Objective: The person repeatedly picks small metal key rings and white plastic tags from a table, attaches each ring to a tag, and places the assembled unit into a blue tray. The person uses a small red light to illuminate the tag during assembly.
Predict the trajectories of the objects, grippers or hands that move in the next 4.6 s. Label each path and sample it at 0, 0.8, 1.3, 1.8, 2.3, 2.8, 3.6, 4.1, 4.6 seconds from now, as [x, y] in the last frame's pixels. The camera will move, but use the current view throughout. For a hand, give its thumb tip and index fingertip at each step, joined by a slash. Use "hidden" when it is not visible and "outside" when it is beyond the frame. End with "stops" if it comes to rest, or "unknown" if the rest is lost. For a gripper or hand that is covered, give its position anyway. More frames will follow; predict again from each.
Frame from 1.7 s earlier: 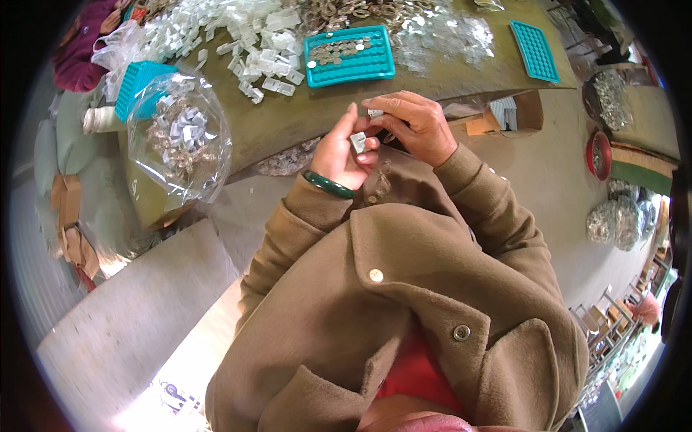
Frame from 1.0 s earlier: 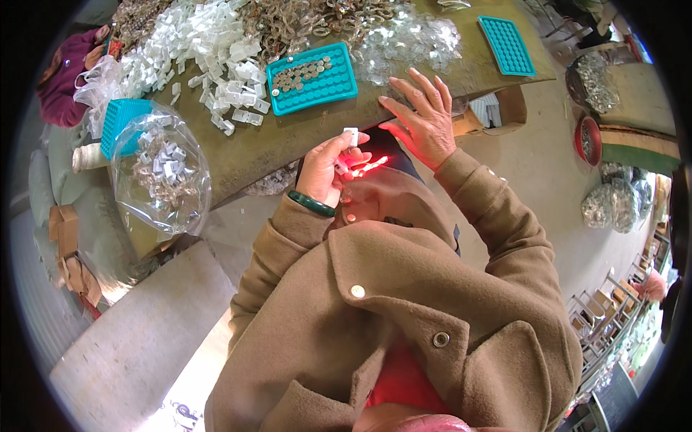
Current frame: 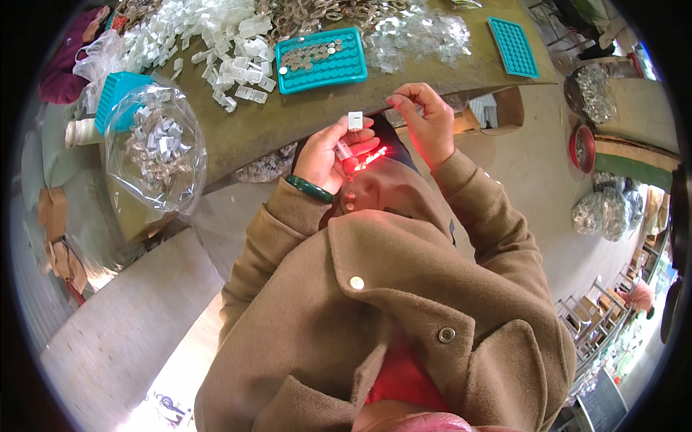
white plastic case with LED string: [355, 121] [346, 117] [345, 120] [256, 109] hidden hidden hidden hidden hidden
coiled LED wire string: hidden hidden hidden hidden [356, 2] [326, 35] [323, 115] [323, 121] [298, 143]
left hand: [342, 114]/[363, 119] [335, 110]/[348, 119] [338, 112]/[344, 124] [242, 94]/[256, 93] [190, 103]/[189, 87] [328, 49]/[323, 25] [320, 114]/[319, 109] [301, 125]/[304, 125] [238, 99]/[228, 108]
right hand: [394, 101]/[394, 98] [359, 115]/[357, 112] [359, 116]/[357, 111] [366, 10]/[367, 9] [357, 1]/outside [340, 31]/[335, 31] [327, 103]/[327, 100] [328, 107]/[329, 104] [301, 136]/[303, 133]

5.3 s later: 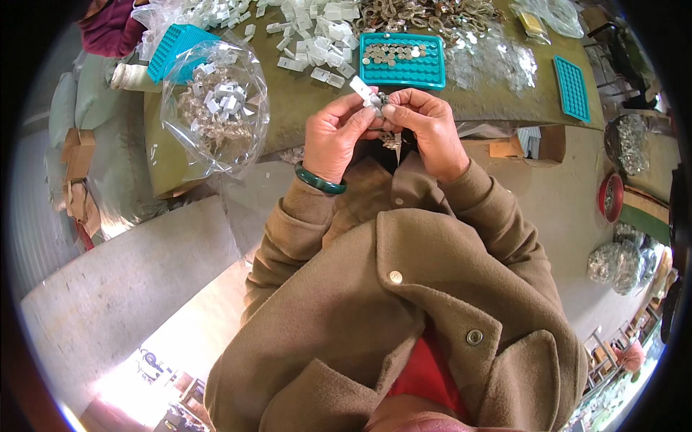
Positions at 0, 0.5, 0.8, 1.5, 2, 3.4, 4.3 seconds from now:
coiled LED wire string: [388, 127] [386, 128] [393, 136] [403, 130] [389, 124] [412, 107] [411, 111]
white hinged plastic case: [364, 92] [387, 91] [368, 99] [362, 103] [372, 96] [393, 72] [397, 76]
left hand: [369, 108]/[371, 89] [378, 111]/[375, 88] [371, 107]/[373, 104] [354, 107]/[364, 99] [359, 103]/[371, 102] [391, 89]/[398, 85] [391, 87]/[399, 89]
right hand: [390, 106]/[386, 107] [388, 109]/[385, 109] [387, 118]/[383, 108] [392, 120]/[394, 114] [402, 114]/[406, 104] [421, 69]/[423, 60] [432, 47]/[427, 41]

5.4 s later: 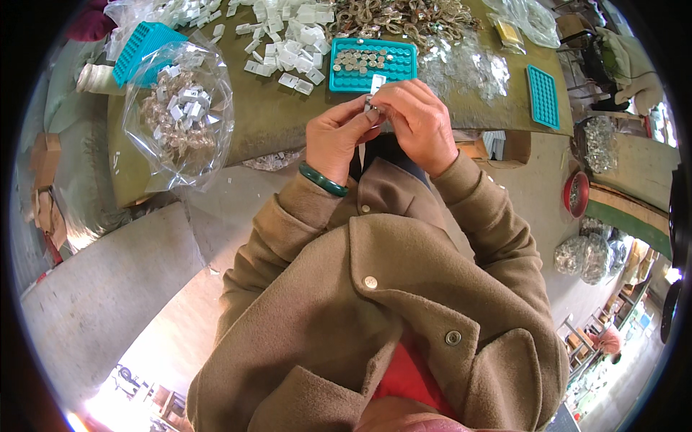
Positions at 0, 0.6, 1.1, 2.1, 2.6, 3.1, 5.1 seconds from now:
coiled LED wire string: [368, 124] [388, 139] [389, 145] [407, 155] [388, 166] [364, 165] hidden
white hinged plastic case: [376, 90] [385, 106] [375, 120] [406, 136] [391, 131] [384, 125] hidden
left hand: [371, 110]/[374, 98] [367, 114]/[380, 111] [356, 113]/[371, 115] [405, 137]/[411, 132] [381, 121]/[399, 131] [368, 118]/[383, 128] [373, 73]/[384, 61]
right hand: [387, 104]/[383, 99] [381, 102]/[377, 108] [385, 123]/[365, 108] [437, 131]/[451, 106] [438, 124]/[441, 120] [395, 124]/[393, 120] [451, 34]/[446, 25]

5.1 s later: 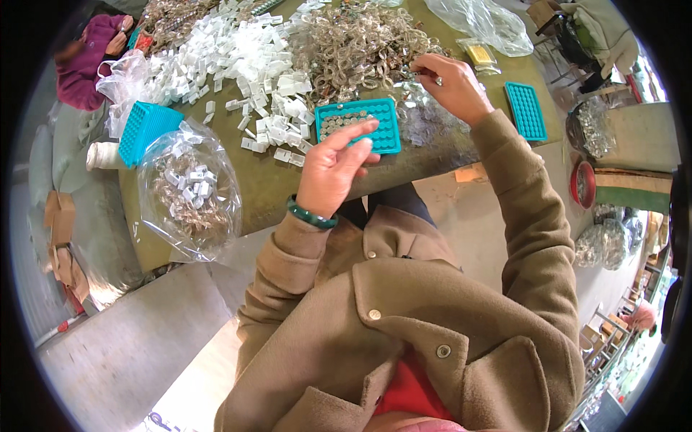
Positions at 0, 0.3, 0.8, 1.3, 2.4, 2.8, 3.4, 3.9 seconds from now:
coiled LED wire string: [430, 78] [389, 123] [358, 176] [363, 191] [340, 211] [366, 210] [362, 219] [365, 216]
white hinged plastic case: [289, 158] [289, 158] [289, 158] [289, 158] [292, 174] [334, 191] [346, 174] [344, 176]
left hand: [355, 142]/[364, 125] [377, 129]/[377, 113] [351, 175]/[352, 174] [358, 196]/[358, 190] [306, 171]/[297, 161] [352, 197]/[342, 173] [346, 194]/[341, 171] [346, 187]/[347, 178]
right hand: [423, 77]/[416, 68] [403, 124]/[396, 114] [379, 166]/[374, 148] [368, 187]/[370, 181] [348, 196]/[350, 194] [363, 188]/[364, 189] [360, 195]/[362, 196] [359, 198]/[358, 190]

